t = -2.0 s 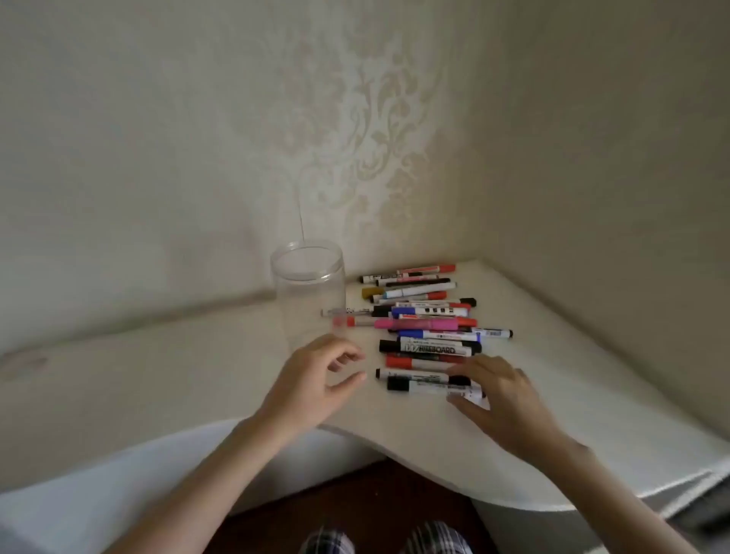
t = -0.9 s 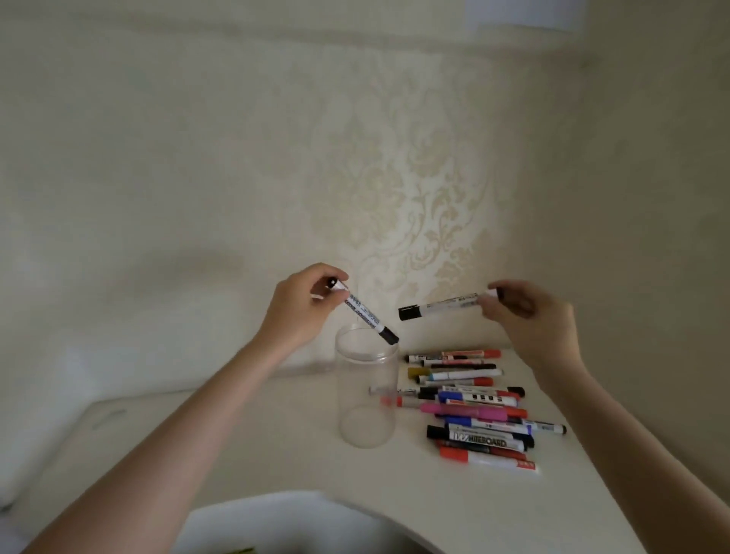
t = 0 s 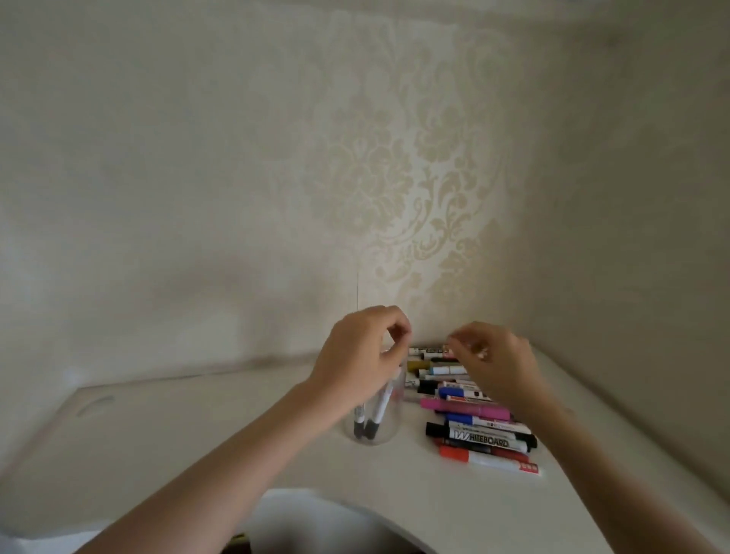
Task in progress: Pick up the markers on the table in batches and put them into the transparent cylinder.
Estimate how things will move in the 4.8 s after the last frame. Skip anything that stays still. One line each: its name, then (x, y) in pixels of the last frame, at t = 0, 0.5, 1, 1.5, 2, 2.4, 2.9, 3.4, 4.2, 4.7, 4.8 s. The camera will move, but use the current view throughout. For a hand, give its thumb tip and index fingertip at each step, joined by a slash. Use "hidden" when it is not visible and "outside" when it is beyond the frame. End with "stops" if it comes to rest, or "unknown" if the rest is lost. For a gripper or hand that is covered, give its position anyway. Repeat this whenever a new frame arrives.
white marker with red cap: (488, 459) (488, 459) (490, 465) (488, 364) (356, 335) (349, 358) hidden hidden hidden hidden hidden
bunch of three black and white markers: (477, 437) (477, 437) (481, 447) (536, 385) (425, 280) (392, 325) (384, 380) stops
pink highlighter: (465, 408) (465, 408) (465, 408) (465, 408) (465, 408) (465, 408) (465, 408) (465, 408) (492, 436) (510, 447) (512, 443)
bunch of blue-capped and black-capped markers: (490, 423) (490, 423) (490, 423) (490, 423) (490, 423) (490, 423) (490, 423) (490, 423) (510, 444) (533, 446) (537, 447)
left hand: (404, 335)/(408, 337) (466, 458)/(471, 421) (461, 457)/(465, 409) (467, 334)/(468, 326) (357, 306)/(361, 295) (360, 329)/(358, 328) (354, 328)/(361, 326) (469, 430)/(474, 405) (466, 419)/(476, 409) (476, 439)/(479, 431) (476, 427)/(478, 421)
right hand: (448, 342)/(445, 338) (495, 468)/(494, 430) (499, 466)/(494, 439) (549, 411)/(541, 420) (444, 281)/(437, 289) (404, 304)/(411, 315) (382, 333)/(365, 325) (499, 449)/(498, 405) (508, 451)/(500, 422) (548, 468)/(535, 439) (557, 470)/(541, 442)

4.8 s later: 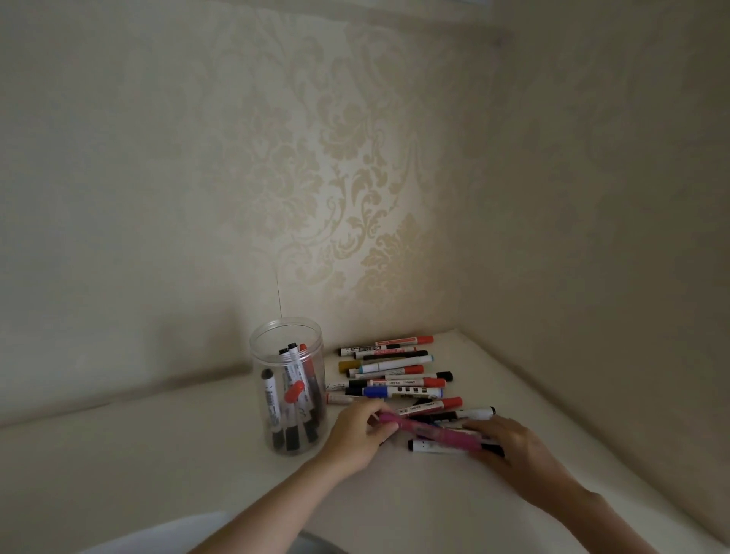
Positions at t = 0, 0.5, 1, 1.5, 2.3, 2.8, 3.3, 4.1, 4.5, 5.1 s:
pink highlighter: (430, 432) (430, 427) (424, 408) (441, 430) (255, 298) (281, 357) (290, 392) stops
white marker with red cap: (424, 408) (424, 408) (427, 418) (437, 414) (238, 328) (261, 362) (276, 386) hidden hidden hidden
bunch of blue-capped and black-capped markers: (459, 432) (528, 427) (497, 409) (497, 419) (327, 275) (305, 351) (308, 384) stops
white marker with red cap and red end: hidden hidden hidden hidden (350, 407) (350, 407) (350, 407) (348, 403) (348, 401) (364, 411)
bunch of one blue and two black markers: hidden hidden hidden hidden (402, 409) (402, 409) (402, 409) (402, 409) (413, 416) (438, 425)
left hand: (397, 421)/(400, 414) (405, 424)/(402, 415) (405, 404)/(404, 398) (417, 426)/(421, 416) (234, 289)/(232, 284) (273, 337)/(273, 326) (291, 346)/(295, 344) (391, 439)/(380, 398) (386, 422)/(389, 388) (380, 411)/(387, 398)
right hand: (473, 452)/(459, 427) (548, 435)/(532, 422) (500, 415)/(498, 405) (499, 426)/(502, 410) (331, 250)/(340, 244) (288, 332)/(306, 318) (408, 348)/(400, 346) (448, 430)/(440, 410) (419, 431)/(418, 397) (454, 429)/(444, 404)

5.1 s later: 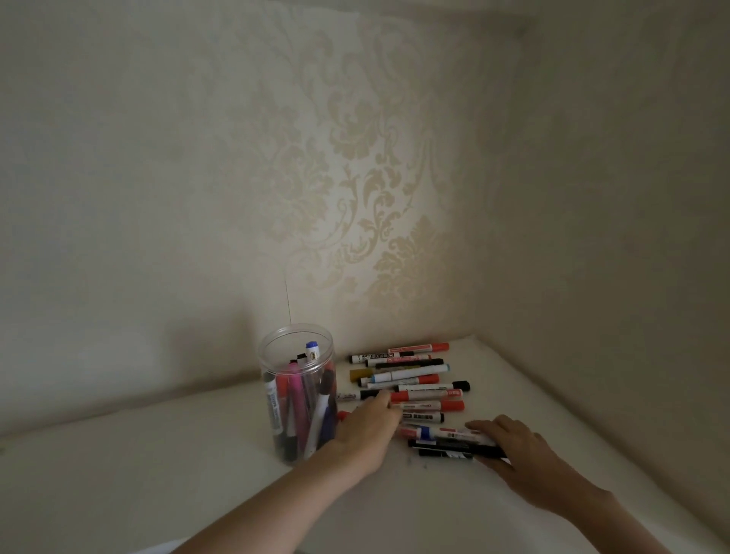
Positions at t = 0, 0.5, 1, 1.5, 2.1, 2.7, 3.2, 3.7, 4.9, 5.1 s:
white marker with red cap and red end: (376, 424) (342, 294) (281, 348) (273, 427) (273, 427) (273, 427) (273, 427) (273, 427) hidden hidden
bunch of one blue and two black markers: (456, 443) (433, 445) (437, 378) (317, 307) (319, 291) (306, 341) (312, 329) (306, 372) (302, 407) (302, 407)
left hand: (393, 424)/(401, 411) (332, 274)/(316, 238) (284, 325)/(285, 302) (295, 332)/(299, 324) (274, 330)/(277, 322) (283, 346)/(267, 371) (281, 343)/(265, 373) (283, 333)/(292, 341) (319, 317)/(332, 322) (397, 375)/(411, 368)
right hand: (473, 447)/(462, 419) (473, 458)/(442, 416) (454, 406)/(449, 412) (333, 305)/(344, 315) (330, 309)/(341, 316) (308, 331)/(326, 338) (325, 312)/(314, 316) (298, 342)/(295, 342) (421, 423)/(435, 382) (428, 425)/(434, 393)

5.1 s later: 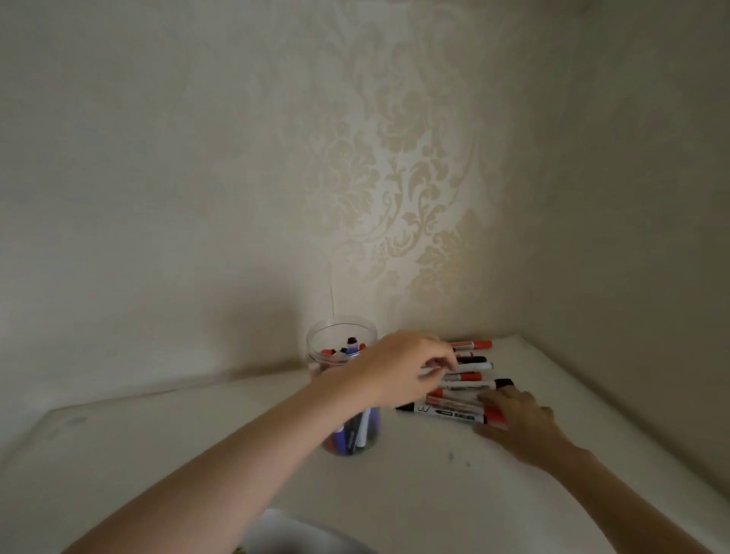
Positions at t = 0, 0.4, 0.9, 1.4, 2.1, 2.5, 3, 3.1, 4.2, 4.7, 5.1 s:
white marker with black cap: (443, 412) (454, 429) (363, 259) (350, 358) (350, 399) stops
pair of red-capped markers: (465, 407) (491, 420) (520, 418) (388, 284) (334, 337) hidden hidden hidden hidden hidden hidden
white marker with black cap: (391, 389) (391, 389) (391, 389) (391, 389) (391, 389) (391, 389) hidden hidden (312, 308) (328, 335) (327, 356)
bunch of teal, red and black-capped markers: (465, 376) (465, 376) (465, 376) (465, 376) (465, 376) (465, 376) (465, 376) (465, 376) (474, 385) (450, 277) (402, 288)
left hand: (444, 369)/(457, 363) (445, 424)/(457, 405) (376, 281)/(385, 260) (343, 319)/(347, 310) (322, 317)/(330, 315) (350, 334)/(349, 348) (435, 357)/(446, 342) (420, 387)/(423, 344) (316, 288)/(323, 260) (335, 321)/(348, 303) (336, 346)/(339, 328)
right hand: (472, 423)/(478, 390) (488, 430)/(478, 409) (539, 424)/(532, 414) (413, 275)/(404, 271) (331, 324)/(344, 322) (374, 293)/(374, 294) (472, 394)/(475, 353) (468, 389)/(471, 347) (474, 396)/(471, 398) (435, 279)/(432, 293) (378, 287)/(385, 305)

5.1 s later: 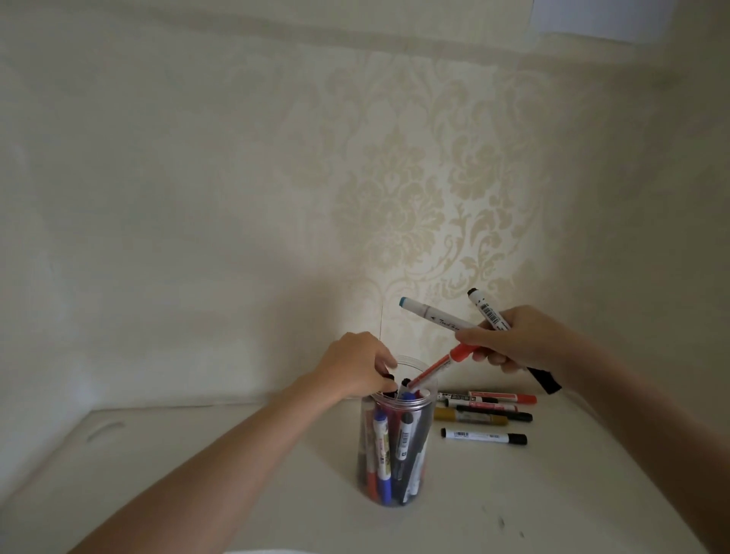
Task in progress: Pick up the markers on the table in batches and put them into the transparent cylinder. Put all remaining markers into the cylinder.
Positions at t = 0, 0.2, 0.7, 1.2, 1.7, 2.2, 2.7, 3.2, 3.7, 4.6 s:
bunch of teal, red and black-capped markers: (473, 337) (459, 335) (416, 350) (469, 340) (448, 328) (404, 360) (419, 313) (385, 363) (385, 369) hidden
left hand: (393, 386)/(395, 367) (391, 390)/(390, 383) (372, 360)/(373, 360) (375, 378)/(368, 389) (406, 398)/(404, 390) (392, 379)/(394, 358) (389, 355)/(392, 340) (390, 336)/(398, 323) (398, 345)/(384, 341) (480, 433)/(486, 395)
right hand: (453, 334)/(458, 352) (440, 331)/(449, 353) (398, 368)/(424, 357) (450, 350)/(450, 349) (436, 325)/(442, 309) (390, 375)/(408, 356) (407, 300)/(404, 293) (383, 360)/(389, 346) (500, 437)/(500, 415) (500, 445)/(503, 397)

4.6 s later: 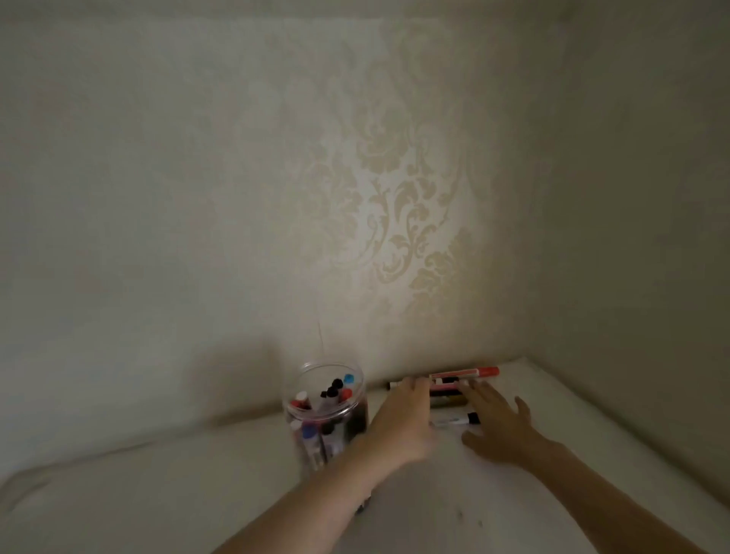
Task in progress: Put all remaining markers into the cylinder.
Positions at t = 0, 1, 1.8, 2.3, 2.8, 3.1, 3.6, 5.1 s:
transparent cylinder: (328, 428) (328, 428) (328, 428) (328, 428) (328, 428) (328, 428) (328, 428) (352, 431)
slim white marker with black cap: (451, 420) (473, 469) (437, 500) (437, 497) (294, 341) (304, 368) (309, 387) (365, 372)
gold marker: (447, 401) (462, 456) (415, 472) (447, 467) (437, 456) stops
pair of black and pink-white markers: (447, 388) (486, 425) (521, 470) (508, 482) (514, 411) (434, 352) (383, 354) (375, 323)
left hand: (428, 421)/(434, 379) (444, 479)/(455, 436) (403, 480)/(402, 464) (421, 473)/(420, 459) (278, 299)/(288, 272) (304, 338)/(319, 317) (316, 362)/(316, 352) (377, 434)/(333, 322)
right hand: (459, 427)/(459, 375) (505, 443)/(492, 434) (539, 479)/(530, 462) (522, 501)/(513, 471) (528, 422)/(518, 407) (449, 357)/(439, 336) (390, 343)/(380, 328) (386, 316)/(373, 296)

